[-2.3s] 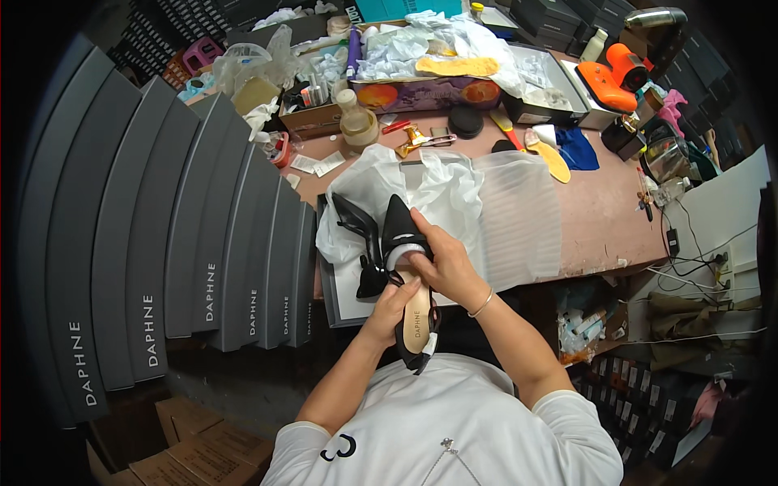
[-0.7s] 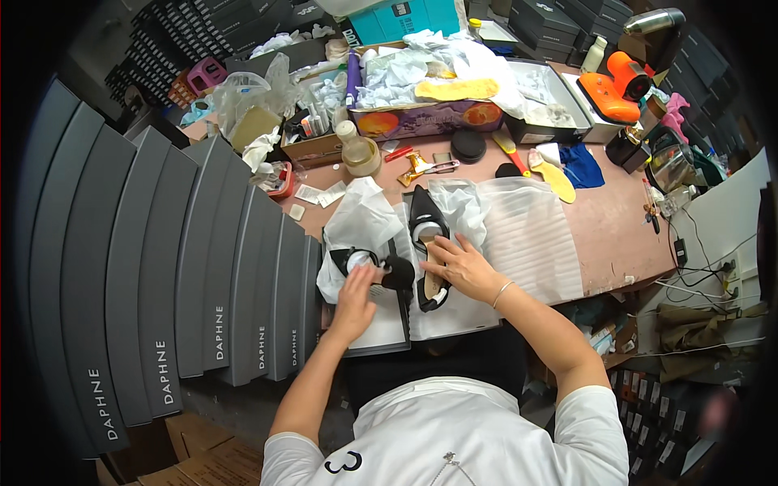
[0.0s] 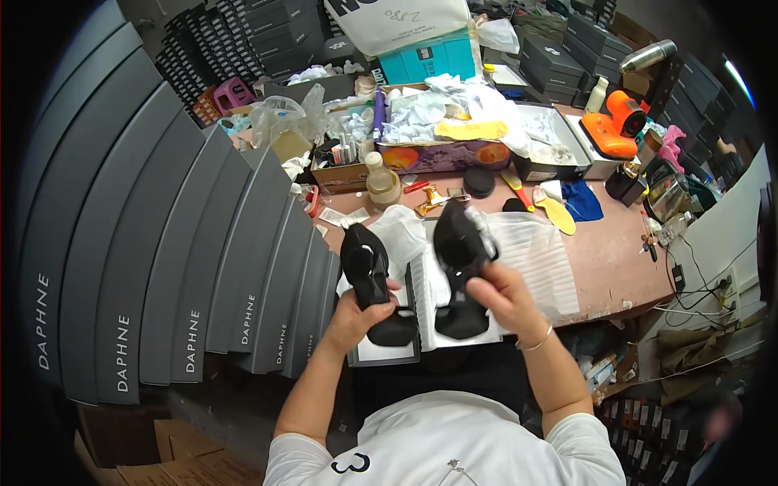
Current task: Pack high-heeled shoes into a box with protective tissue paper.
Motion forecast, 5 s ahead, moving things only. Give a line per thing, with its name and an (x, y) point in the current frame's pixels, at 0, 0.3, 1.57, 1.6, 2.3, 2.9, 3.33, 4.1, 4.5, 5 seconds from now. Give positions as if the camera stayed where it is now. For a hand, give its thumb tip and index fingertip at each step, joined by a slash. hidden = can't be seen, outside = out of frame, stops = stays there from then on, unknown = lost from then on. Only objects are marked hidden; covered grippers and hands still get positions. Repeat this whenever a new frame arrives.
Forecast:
black high-heeled shoe: (462, 267) (440, 315) (465, 306) (463, 301) (462, 276) (454, 295) (466, 292) (449, 311) (451, 312) (529, 269)
black high-heeled shoe: (373, 286) (393, 318) (412, 324) (413, 323) (424, 346) (412, 329) (396, 321) (409, 328) (412, 330) (415, 295)
left hand: (388, 307)/(394, 285) (409, 344)/(414, 325) (408, 331)/(430, 330) (411, 333)/(431, 334) (429, 358)/(438, 346) (405, 319)/(428, 323) (390, 311)/(414, 309) (392, 330)/(431, 310) (396, 316)/(430, 300) (422, 332)/(427, 325)
right hand: (468, 286)/(471, 285) (452, 316)/(444, 325) (469, 286)/(472, 268) (467, 290)/(473, 262) (421, 317)/(412, 305) (457, 287)/(458, 266) (460, 305)/(467, 283) (489, 354)/(466, 324) (493, 338)/(472, 309) (527, 273)/(538, 245)

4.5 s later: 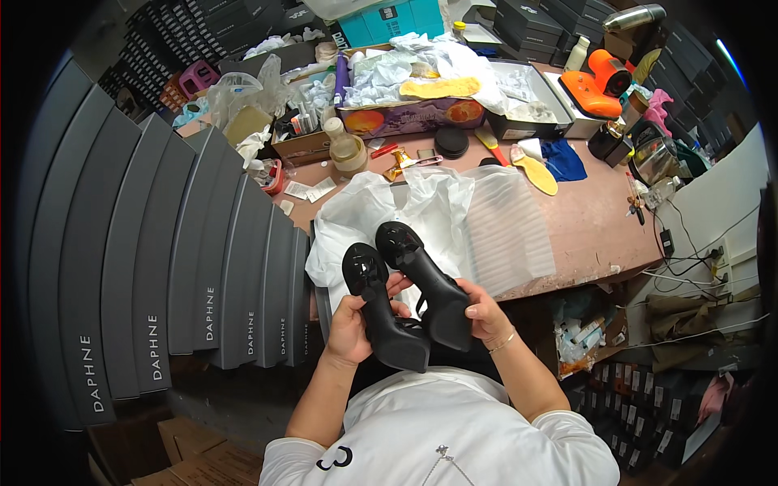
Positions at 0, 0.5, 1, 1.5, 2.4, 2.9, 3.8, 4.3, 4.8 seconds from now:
black high-heeled shoe: (425, 282) (507, 231) (501, 228) stops
black high-heeled shoe: (379, 309) (380, 270) (490, 256) (543, 248) (474, 299) (478, 287) (396, 255) (452, 273) (435, 275)
white tissue shoe bag: (435, 213) (435, 213) (440, 197) (522, 92) (462, 222) (464, 214) (444, 275) (454, 259) (436, 267)
left hand: (361, 295)/(399, 273) (392, 309)/(397, 300) (414, 207)/(415, 188) (451, 85)/(432, 91) (416, 272)/(413, 252) (412, 266)/(415, 254) (392, 298)/(396, 275) (454, 325)/(432, 283) (383, 252)/(384, 242)
right hand: (470, 310)/(445, 280) (504, 237)/(514, 206) (533, 316)/(496, 281) (582, 303)/(536, 272) (492, 317)/(467, 294) (511, 314)/(485, 277) (420, 295)/(412, 269) (477, 278)/(464, 246) (480, 256)/(493, 231)

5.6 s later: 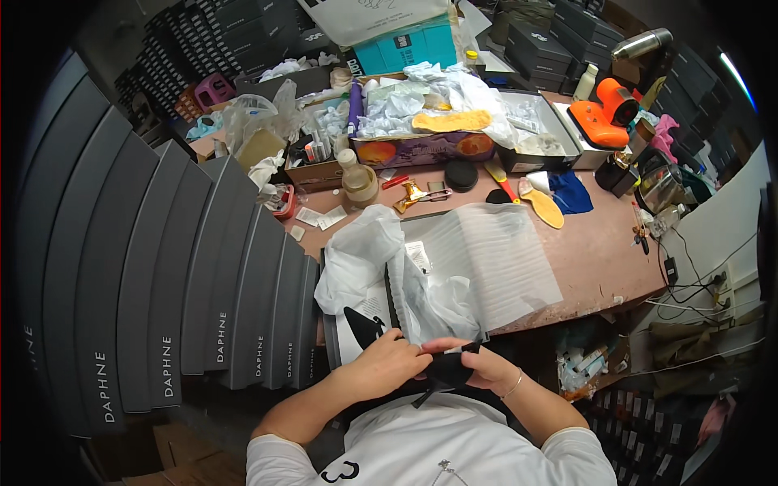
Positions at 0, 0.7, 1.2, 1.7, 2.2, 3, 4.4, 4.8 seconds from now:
black high-heeled shoe: (419, 358) (453, 323) (451, 315) (450, 316) (414, 277) (484, 308) (525, 308) (554, 310)
white tissue shoe bag: (357, 258) (373, 234) (405, 272) (442, 296) (424, 299) (487, 318) (520, 316) (547, 321)
left hand: (414, 372)/(419, 357) (354, 238)/(353, 226) (371, 270)/(364, 264) (470, 381)/(474, 374) (395, 329)/(387, 301) (484, 343)/(477, 327) (420, 329)/(419, 324) (382, 337)/(393, 334)
right hand: (461, 350)/(430, 342) (522, 335)/(463, 328) (504, 310)/(472, 307) (464, 326)/(450, 298) (408, 354)/(404, 327) (512, 323)/(503, 299) (546, 323)/(531, 301) (572, 325)/(550, 305)

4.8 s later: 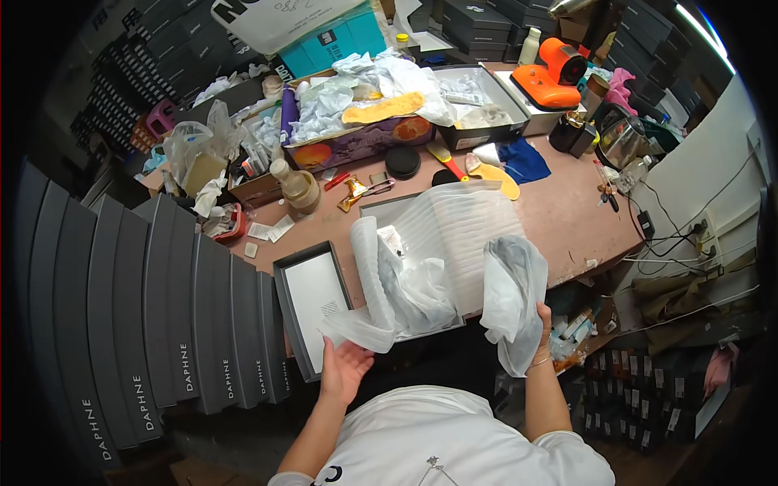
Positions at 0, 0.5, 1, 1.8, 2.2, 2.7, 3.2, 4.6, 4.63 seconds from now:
black high-heeled shoe: (517, 289) (522, 301) (550, 300) (390, 263) (398, 261) hidden hidden hidden hidden
white tissue shoe bag: (514, 300) (519, 310) (547, 313) (389, 269) (395, 266) (384, 271) hidden hidden hidden
ribbed white foam sheet: (452, 249) (459, 248) (449, 255) (441, 259) (438, 269) (390, 273) hidden hidden hidden
gray shoebox: (411, 265) (411, 265) (411, 265) (411, 265) (411, 265) (411, 265) (385, 284) hidden hidden
gray shoebox lid: (316, 306) (316, 306) (316, 306) (316, 306) (316, 306) (317, 307) (419, 272) hidden hidden
left hand: (346, 340)/(357, 335) (350, 322)/(352, 315) (404, 315)/(399, 285) (393, 295)/(392, 271) (404, 296)/(399, 277) (359, 328)/(348, 330) (373, 313)/(355, 289) (374, 355)/(365, 332) (374, 356)/(364, 332)
right hand: (542, 301)/(516, 282) (546, 310)/(516, 290) (575, 323)/(540, 288) (399, 271)/(407, 246) (449, 316)/(460, 283) (397, 297)/(395, 262) (442, 268)/(446, 271) unknown

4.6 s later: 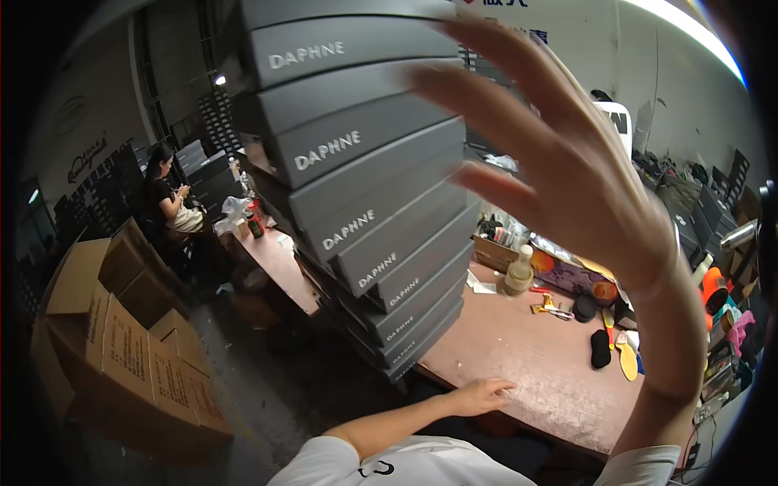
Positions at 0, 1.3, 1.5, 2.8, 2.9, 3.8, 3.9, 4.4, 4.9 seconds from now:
gray shoebox: hidden (594, 325) (544, 371) (552, 372) stops
gray shoebox lid: hidden (609, 317) (548, 368) (506, 334) stops
ribbed white foam sheet: hidden hidden hidden (540, 338) (541, 334) (526, 325) stops
white tissue shoe bag: hidden hidden hidden (565, 349) (565, 349) (549, 366) (544, 367) (542, 359) (519, 367)
black high-heeled shoe: hidden hidden hidden hidden hidden (546, 361) (538, 366) (529, 362) (522, 375)
left hand: (506, 402)/(512, 385) (524, 294)/(551, 290) (523, 361)/(523, 361) (538, 423)/(549, 409) (538, 403)/(547, 385) (513, 365)/(518, 359) (506, 355)/(515, 357) (511, 351)/(521, 356) (494, 328)/(504, 347)
right hand: (471, 163)/(421, 82) (607, 399)/(624, 385) (531, 436)/(541, 429) (502, 382)/(511, 361) (507, 380)/(515, 359) (548, 358)/(557, 352) (519, 369)/(525, 365) (518, 380)/(520, 366) (546, 397)/(553, 375)

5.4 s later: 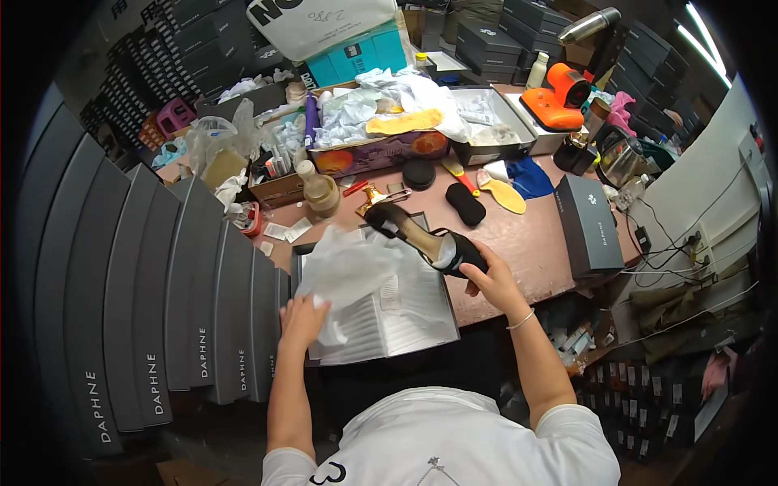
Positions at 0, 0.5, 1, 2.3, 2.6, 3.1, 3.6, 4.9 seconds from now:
white tissue shoe bag: (346, 270) (331, 276) stops
black high-heeled shoe: (428, 241) (388, 328) (366, 333) (350, 321) (357, 330) (351, 315) (359, 322) (363, 350)
white shoe toe insert: (445, 252) (388, 310) hidden (343, 308) (350, 313) (402, 263) stops
left hand: (328, 300)/(307, 288) (359, 310)/(401, 315) (337, 325)/(372, 312) (316, 308)/(359, 304) (321, 320)/(359, 314) (324, 324)/(348, 305) (317, 287)/(339, 286) (323, 300)/(346, 295)
right hand: (463, 269)/(465, 247) (400, 302)/(389, 271) (369, 328)/(355, 305) (384, 298)/(374, 285) (370, 327)/(369, 323) (328, 326)/(342, 317) (327, 341)/(346, 329) (354, 355)/(345, 342)

